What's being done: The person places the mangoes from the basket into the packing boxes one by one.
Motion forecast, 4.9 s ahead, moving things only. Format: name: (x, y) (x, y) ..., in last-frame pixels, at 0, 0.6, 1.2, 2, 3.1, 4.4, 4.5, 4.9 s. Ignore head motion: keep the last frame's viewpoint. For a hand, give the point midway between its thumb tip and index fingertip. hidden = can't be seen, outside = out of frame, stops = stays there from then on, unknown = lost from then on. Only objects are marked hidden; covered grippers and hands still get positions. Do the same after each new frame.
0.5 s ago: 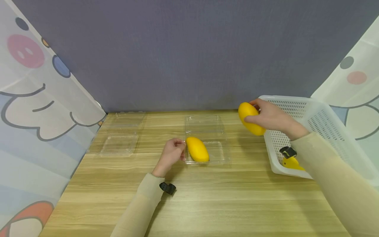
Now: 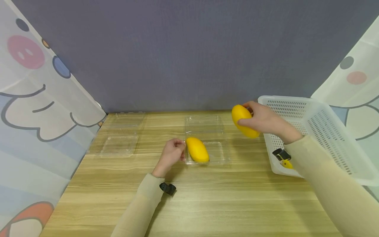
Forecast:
small yellow mango: (245, 122) (237, 128) (229, 134) (223, 140) (215, 144) (215, 147) stops
right hand: (241, 115) (232, 121) (225, 127) (219, 134) (210, 139) (212, 146) (211, 143) (211, 142)

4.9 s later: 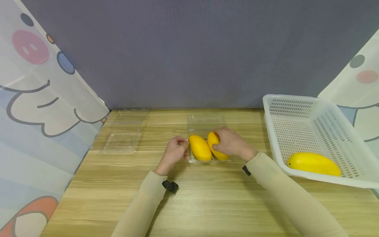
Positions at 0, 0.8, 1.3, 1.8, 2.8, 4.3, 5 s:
right hand: (214, 140) (214, 136) (218, 126) (221, 121) (228, 124) (228, 117) (230, 111)

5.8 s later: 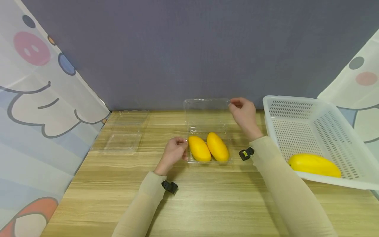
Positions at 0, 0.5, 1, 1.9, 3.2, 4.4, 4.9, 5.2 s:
clear plastic clamshell box: (208, 135) (208, 136) (207, 138) (208, 142) (209, 146) stops
right hand: (232, 102) (232, 101) (233, 107) (235, 122) (235, 152) (231, 164) stops

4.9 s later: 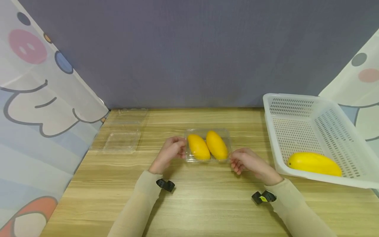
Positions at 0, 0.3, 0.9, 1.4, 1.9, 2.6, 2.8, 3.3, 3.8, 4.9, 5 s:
small yellow mango: (217, 145) (217, 145) (217, 145) (217, 145) (217, 145) (217, 145) (217, 145) (216, 142) (216, 141) (215, 137) (215, 137)
small yellow mango: (199, 147) (199, 147) (199, 147) (199, 147) (199, 147) (199, 147) (199, 147) (198, 143) (198, 141) (198, 138) (198, 138)
clear plastic clamshell box: (208, 145) (208, 146) (208, 145) (208, 145) (207, 145) (207, 144) (207, 143) (207, 141) (207, 140) (207, 136) (207, 137)
left hand: (186, 143) (185, 147) (183, 158) (185, 163) (185, 164) (185, 162) (185, 161) (185, 158) (185, 153) (187, 149) (187, 149)
right hand: (231, 162) (231, 163) (232, 164) (232, 164) (231, 164) (230, 161) (230, 161) (232, 159) (233, 159) (259, 151) (264, 149)

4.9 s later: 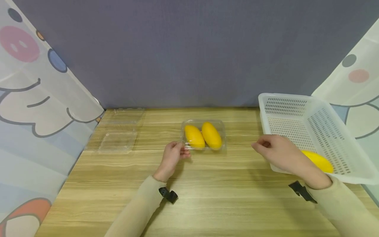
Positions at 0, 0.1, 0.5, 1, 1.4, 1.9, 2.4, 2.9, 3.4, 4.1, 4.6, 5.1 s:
small yellow mango: (212, 136) (212, 136) (212, 134) (211, 131) (210, 130) (211, 128) stops
small yellow mango: (195, 137) (195, 137) (195, 135) (194, 133) (194, 132) (194, 130) stops
clear plastic clamshell box: (204, 136) (204, 136) (204, 134) (203, 131) (203, 130) (203, 128) (203, 125) stops
large long yellow mango: (311, 161) (311, 161) (311, 161) (311, 161) (311, 161) (307, 161) (307, 160) (309, 159) (312, 157) (313, 148) (314, 144) (314, 141)
left hand: (183, 148) (184, 148) (184, 146) (183, 143) (183, 141) (184, 137) (185, 135) (186, 135) (183, 136) (176, 137) (171, 136) (168, 138)
right hand: (255, 149) (260, 148) (278, 142) (292, 140) (301, 148) (302, 158) (302, 160) (297, 160) (299, 155) (301, 142) (301, 137) (301, 135)

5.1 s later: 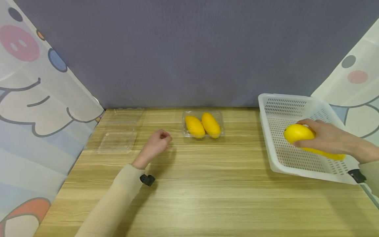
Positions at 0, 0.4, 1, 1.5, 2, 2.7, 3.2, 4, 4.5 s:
clear plastic clamshell box: (120, 131) (120, 131) (120, 131) (120, 131) (120, 131) (120, 131) (120, 131) (123, 130) (128, 130)
left hand: (168, 138) (161, 135) (147, 126) (137, 123) (121, 122) (102, 121) (91, 128) (89, 133) (94, 135)

